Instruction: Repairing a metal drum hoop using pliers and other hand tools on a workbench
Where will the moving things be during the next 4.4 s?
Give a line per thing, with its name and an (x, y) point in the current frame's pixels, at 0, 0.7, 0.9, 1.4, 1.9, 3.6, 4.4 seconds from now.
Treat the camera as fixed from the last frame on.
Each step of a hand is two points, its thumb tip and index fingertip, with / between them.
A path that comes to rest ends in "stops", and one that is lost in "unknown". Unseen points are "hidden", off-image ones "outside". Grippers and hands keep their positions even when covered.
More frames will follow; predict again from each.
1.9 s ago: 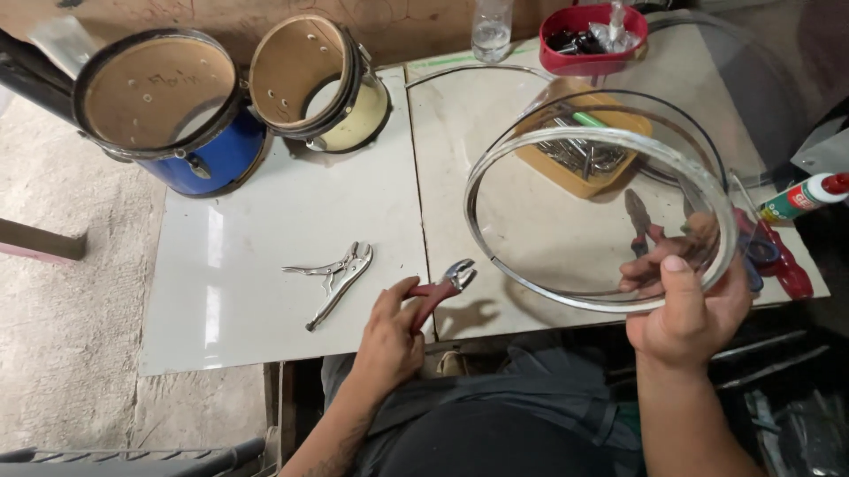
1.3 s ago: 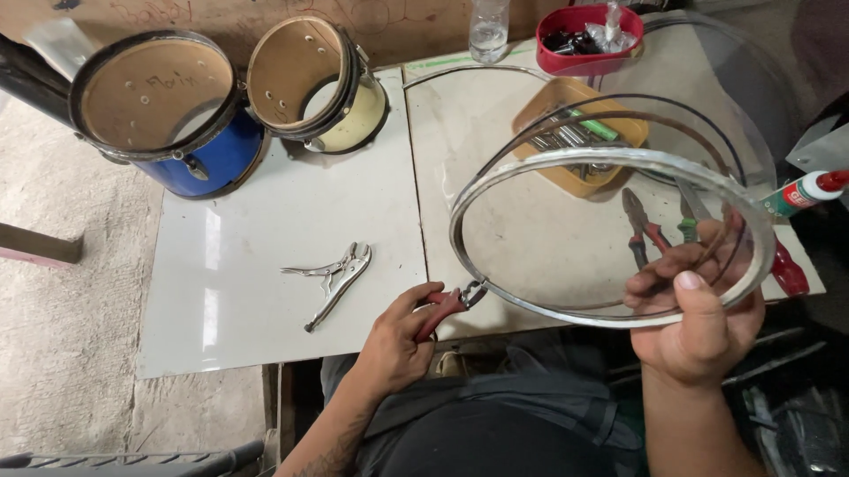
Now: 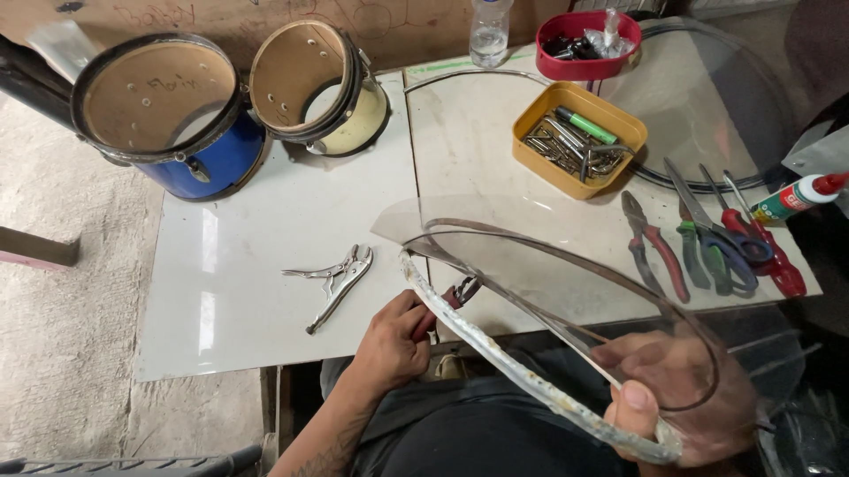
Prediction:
metal drum hoop with clear drumhead: (557, 331) (517, 343) (477, 359) (564, 326) (622, 275) (519, 368) (443, 382)
left hand: (411, 332)/(451, 305) (424, 335)/(458, 286) (416, 319)/(447, 301) (419, 339)/(436, 318) (412, 339)/(454, 297) (426, 344)/(456, 306) (423, 320)/(436, 322)
right hand: (623, 382)/(589, 392) (576, 398)/(579, 352) (580, 401)/(620, 404) (628, 382)/(576, 309) (698, 326)/(678, 336) (632, 408)/(631, 378) (529, 466)/(543, 458)

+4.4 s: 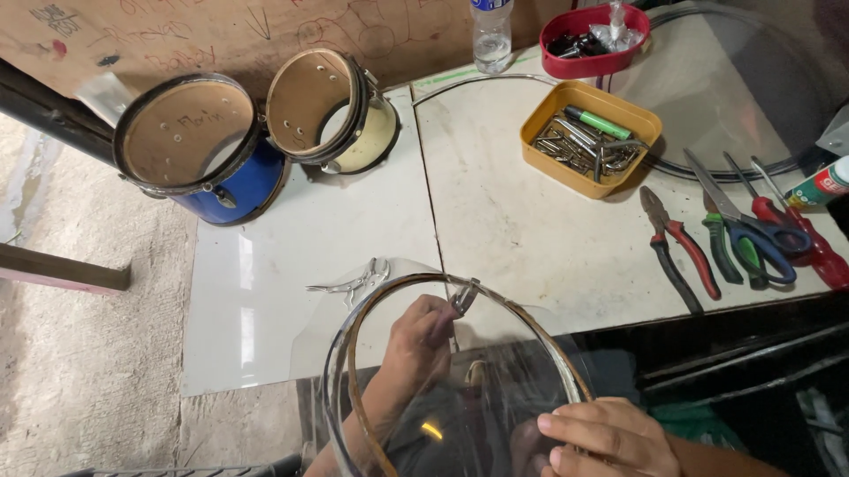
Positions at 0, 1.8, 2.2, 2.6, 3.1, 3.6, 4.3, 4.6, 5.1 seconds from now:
metal drum hoop with clear drumhead: (458, 387) (511, 354) (596, 264) (608, 255) (609, 259) (614, 262) (536, 350) (509, 359) (498, 328)
dark red-handled pliers: (448, 311) (456, 308) (454, 316) (448, 319) (449, 325) (449, 328) (456, 310) (449, 317) (429, 297)
left hand: (437, 327)/(450, 327) (439, 343)/(462, 319) (427, 344)/(465, 318) (422, 350)/(460, 318) (433, 331)/(456, 331) (445, 335)/(460, 325) (440, 347)/(465, 303) (429, 353)/(464, 309) (453, 336)/(460, 335)
right hand: (544, 470)/(558, 462) (590, 392)/(612, 363) (676, 312)/(695, 281) (688, 310)/(710, 287) (690, 313)/(686, 312) (696, 322)/(685, 345) (612, 383)/(597, 358) (584, 401)/(583, 385) (570, 380)/(610, 384)

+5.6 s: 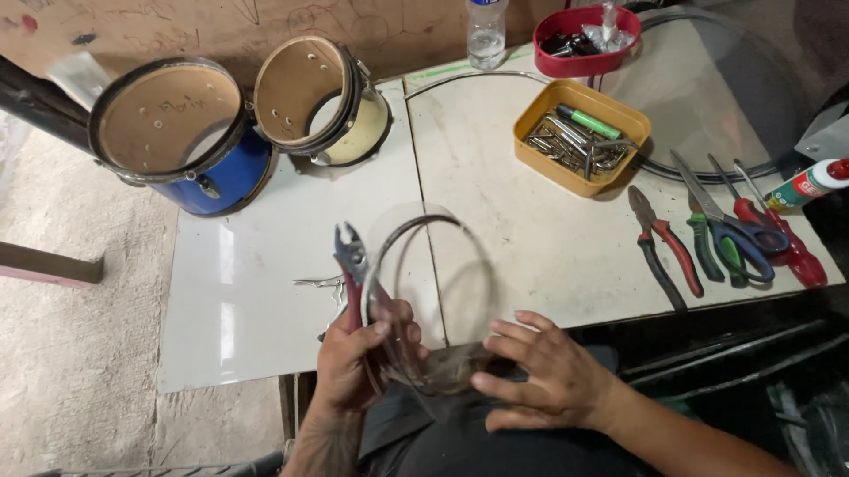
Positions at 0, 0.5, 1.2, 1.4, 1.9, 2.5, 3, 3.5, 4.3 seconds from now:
metal drum hoop with clear drumhead: (418, 307) (458, 332) (553, 151) (555, 150) (550, 155) (553, 159) (561, 167) (556, 175) (545, 175)
dark red-handled pliers: (353, 278) (404, 273) (452, 311) (478, 311) (493, 313) (491, 319) (494, 318) (478, 312) (483, 314)
left hand: (390, 327)/(391, 322) (408, 321)/(430, 317) (443, 361)/(462, 318) (463, 364)/(491, 307) (476, 369)/(501, 343) (476, 372)/(493, 358) (474, 370)/(492, 356) (461, 366)/(474, 357) (464, 365)/(480, 356)
right hand: (485, 410)/(482, 373) (502, 289)/(494, 281) (567, 241)/(596, 235) (565, 250)/(594, 243) (557, 256)/(585, 254) (555, 265)/(586, 263) (558, 268)/(589, 270) (557, 271)/(592, 271) (551, 270)/(582, 270)

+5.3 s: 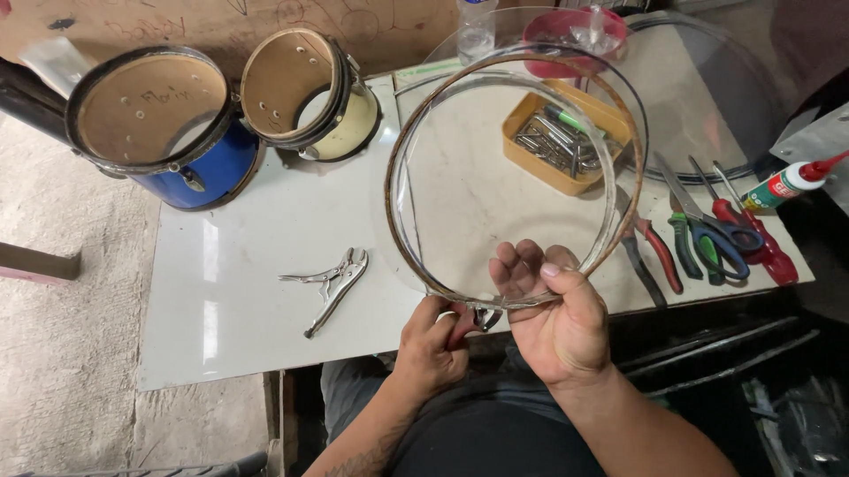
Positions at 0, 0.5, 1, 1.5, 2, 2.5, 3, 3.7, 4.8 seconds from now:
metal drum hoop with clear drumhead: (513, 182) (506, 192) (519, 187) (555, 176) (548, 172) (510, 236) (503, 244) (495, 236) (485, 274)
dark red-handled pliers: (464, 322) (479, 336) (498, 335) (511, 325) (500, 309) (405, 264) (377, 264) stops
left hand: (457, 320)/(456, 335) (458, 328)/(470, 314) (454, 348)/(453, 346) (464, 362)/(482, 340) (452, 359)/(466, 351) (395, 303)/(385, 282) (421, 279)/(421, 264) (427, 279)/(421, 255) (405, 276)/(404, 256)
right hand: (546, 271)/(553, 277) (545, 275)/(547, 278) (552, 275)/(553, 284) (551, 268)/(563, 282) (559, 243)/(568, 262) (558, 249)/(563, 261) (567, 245)/(553, 258) (612, 245)/(565, 254) (561, 249)/(551, 242)

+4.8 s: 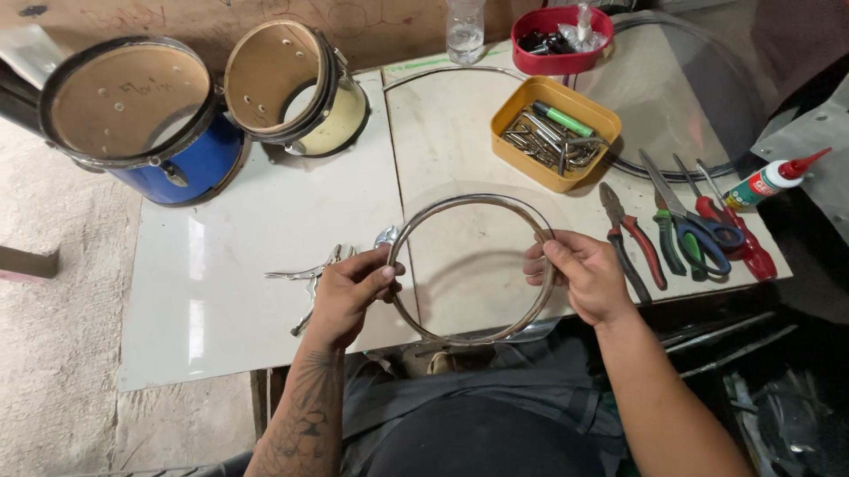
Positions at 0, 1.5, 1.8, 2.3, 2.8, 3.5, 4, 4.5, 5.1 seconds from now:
metal drum hoop with clear drumhead: (472, 269) (465, 204) (472, 215) (477, 228) (477, 221) (481, 223) (513, 213) (496, 220) (499, 239)
silver locking pliers: (318, 274) (318, 274) (318, 274) (318, 274) (318, 274) (318, 274) (318, 274) (320, 291) (265, 332)
left hand: (393, 271)/(391, 251) (441, 277)/(443, 276) (453, 278)/(452, 280) (461, 287)/(458, 288) (462, 289)/(453, 292) (466, 289)/(457, 290) (367, 304)/(349, 265) (317, 346)/(298, 289) (265, 329)/(301, 306)
right hand: (548, 243)/(538, 237) (539, 297)/(504, 240) (493, 286)/(507, 270) (490, 279)/(509, 282) (482, 287)/(500, 283) (488, 291)/(504, 287) (507, 280)/(526, 275) (499, 283)/(518, 278) (496, 294)/(513, 292)

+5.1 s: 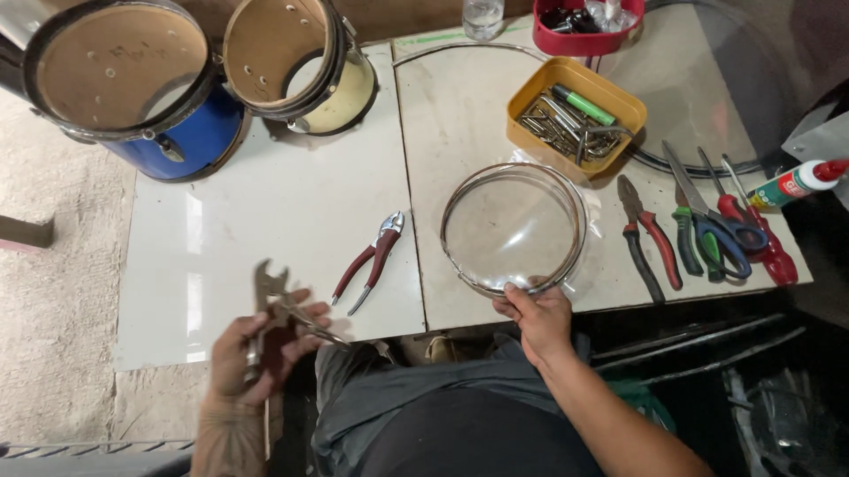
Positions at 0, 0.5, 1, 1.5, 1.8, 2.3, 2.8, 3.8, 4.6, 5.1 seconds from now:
metal drum hoop with clear drumhead: (513, 231) (506, 221) (500, 223) (499, 225) (500, 224) (512, 200) (512, 189) (509, 196) (481, 162) (456, 166)
silver locking pliers: (269, 322) (442, 332) (468, 328) (472, 328) (472, 328) (474, 328) (466, 331) (465, 336) (453, 305) (472, 299)
left hand: (270, 320)/(307, 295) (441, 384)/(461, 328) (461, 385)/(483, 309) (466, 386)/(488, 313) (469, 383)/(488, 315) (466, 382)/(465, 304) (460, 379)/(462, 303) (453, 396)/(472, 316) (458, 356)/(461, 310) (495, 320)/(472, 317)
right hand: (507, 287)/(525, 286) (499, 272)/(513, 271) (495, 272)/(510, 271) (494, 277)/(514, 276) (495, 278)/(516, 275) (503, 279)/(510, 272) (503, 282)/(508, 275) (500, 287)/(506, 283) (483, 323)/(480, 277) (449, 369)/(456, 317)

